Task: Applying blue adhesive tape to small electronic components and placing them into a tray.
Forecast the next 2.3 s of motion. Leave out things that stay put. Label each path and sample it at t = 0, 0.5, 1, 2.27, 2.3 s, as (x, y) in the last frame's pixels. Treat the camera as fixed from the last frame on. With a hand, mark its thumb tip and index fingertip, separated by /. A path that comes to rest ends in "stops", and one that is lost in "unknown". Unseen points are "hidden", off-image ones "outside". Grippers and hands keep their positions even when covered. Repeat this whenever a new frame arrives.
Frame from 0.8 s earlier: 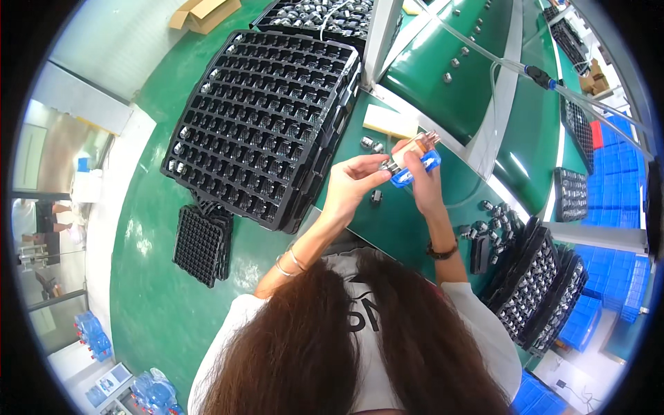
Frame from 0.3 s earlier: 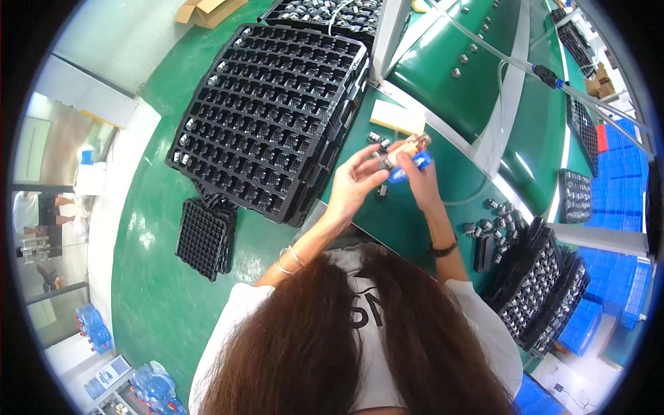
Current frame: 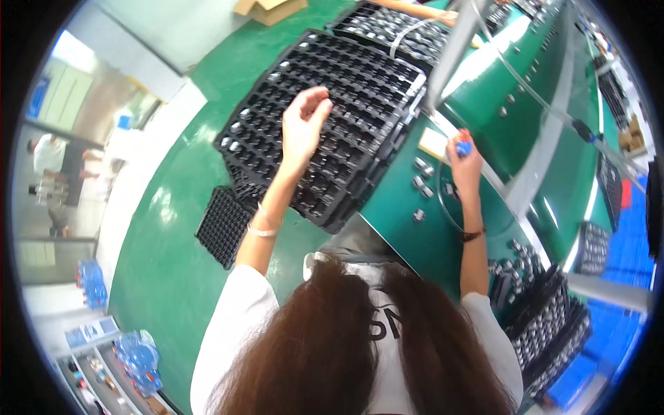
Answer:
blue and tan handheld applicator tool: (463, 145) (455, 142) (456, 137) (460, 182) (460, 181)
small silver and black component: (274, 78) (312, 92) (358, 113) (440, 179) (440, 180)
left hand: (328, 105)/(325, 93) (272, 73)/(267, 72) (337, 110)/(349, 110) (431, 186)/(434, 170) (430, 186)/(433, 171)
right hand: (451, 141)/(459, 135) (445, 167)/(468, 151) (443, 140)/(460, 132) (462, 170)/(452, 164) (462, 170)/(452, 164)

